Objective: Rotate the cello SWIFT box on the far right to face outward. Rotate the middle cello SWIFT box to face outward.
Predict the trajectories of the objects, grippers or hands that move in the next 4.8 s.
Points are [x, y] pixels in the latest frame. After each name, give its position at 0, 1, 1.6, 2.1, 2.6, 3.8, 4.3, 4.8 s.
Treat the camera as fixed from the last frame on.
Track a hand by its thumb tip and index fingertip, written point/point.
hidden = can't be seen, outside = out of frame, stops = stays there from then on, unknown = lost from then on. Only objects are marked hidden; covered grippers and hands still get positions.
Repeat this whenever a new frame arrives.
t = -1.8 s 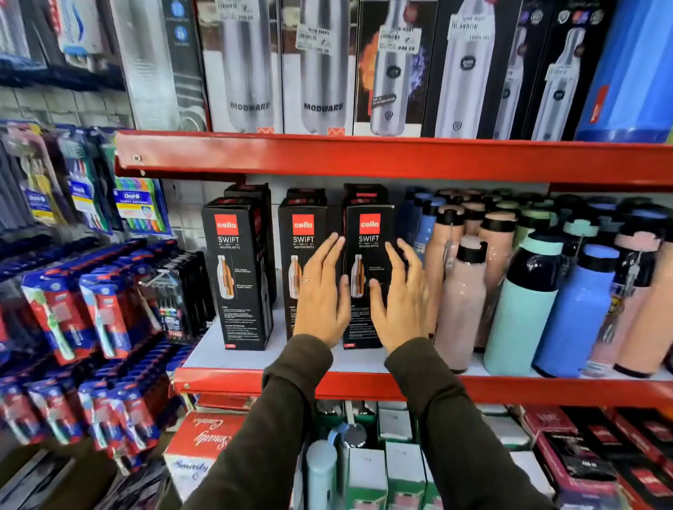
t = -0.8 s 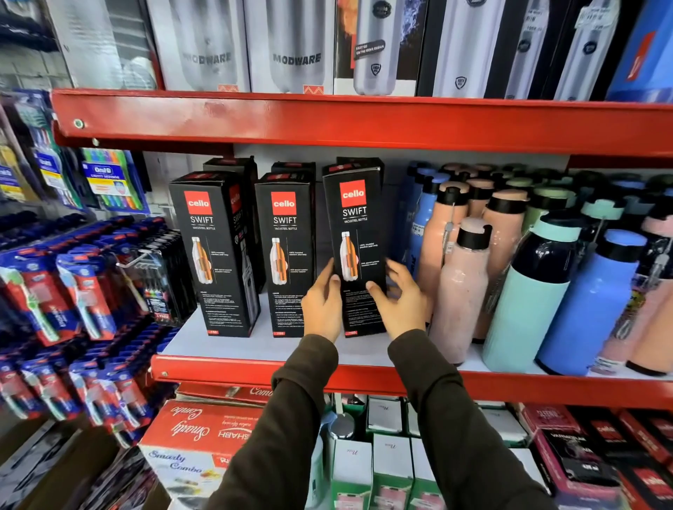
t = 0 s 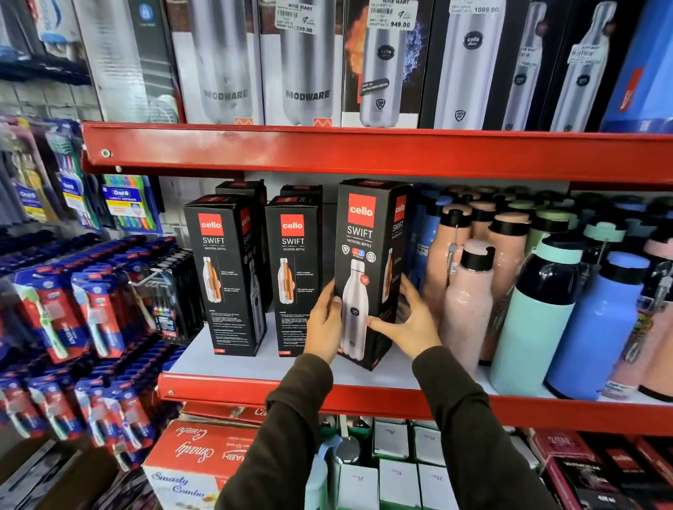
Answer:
left hand: [337, 299]/[336, 279] [344, 311]/[342, 295] [329, 316]/[331, 294] [279, 298]/[267, 287] [252, 302]/[276, 296] [267, 318]/[265, 296] [270, 316]/[268, 295] [238, 319]/[235, 297]
right hand: [368, 322]/[394, 273] [381, 321]/[390, 284] [380, 317]/[388, 309] [313, 315]/[320, 293] [283, 329]/[317, 293] [306, 323]/[311, 280] [314, 321]/[318, 292] [290, 320]/[289, 309]

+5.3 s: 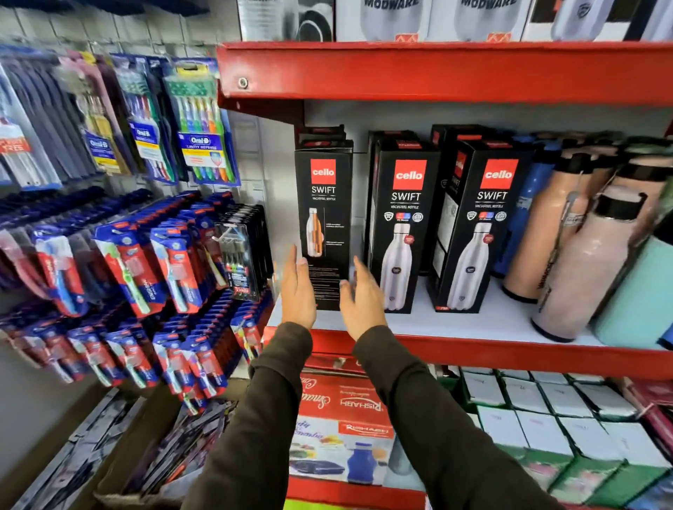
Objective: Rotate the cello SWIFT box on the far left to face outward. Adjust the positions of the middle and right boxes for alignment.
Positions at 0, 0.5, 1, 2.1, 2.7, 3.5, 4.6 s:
black cello SWIFT bottle box: [325, 229] [325, 227] [322, 224] [319, 230] [317, 238] [312, 244] [312, 244]
left hand: [301, 258]/[294, 244] [282, 258]/[300, 254] [283, 251]/[282, 231] [298, 261]/[297, 248] [294, 272]/[296, 265] [284, 293]/[274, 271] [376, 272]/[371, 262]
right hand: [345, 282]/[354, 257] [311, 289]/[339, 255] [306, 282]/[342, 249] [335, 279]/[341, 246] [337, 279]/[341, 265] [378, 279]/[379, 263] [422, 283]/[422, 272]

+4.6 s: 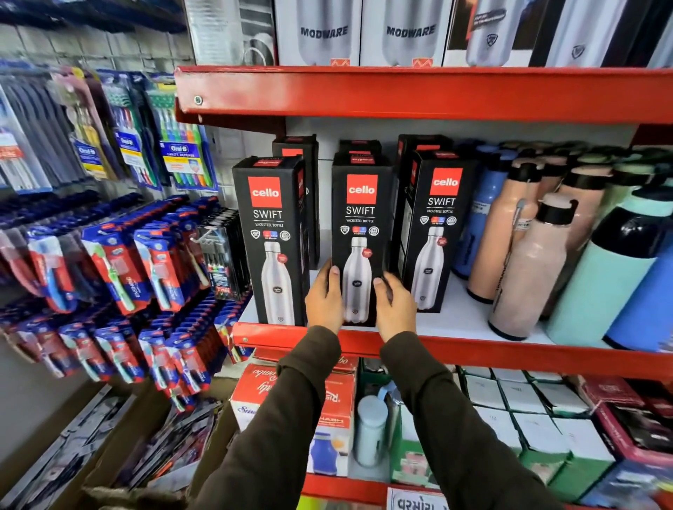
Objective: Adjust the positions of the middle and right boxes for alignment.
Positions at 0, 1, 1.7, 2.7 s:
black cello SWIFT bottle box: [434, 236] [434, 236] [432, 236] [444, 254]
left hand: [334, 271]/[333, 262] [351, 290]/[342, 263] [410, 266]/[406, 259] [413, 293]/[404, 279]
right hand: [377, 282]/[381, 273] [419, 287]/[416, 270] [449, 274]/[449, 266] [467, 300]/[463, 291]

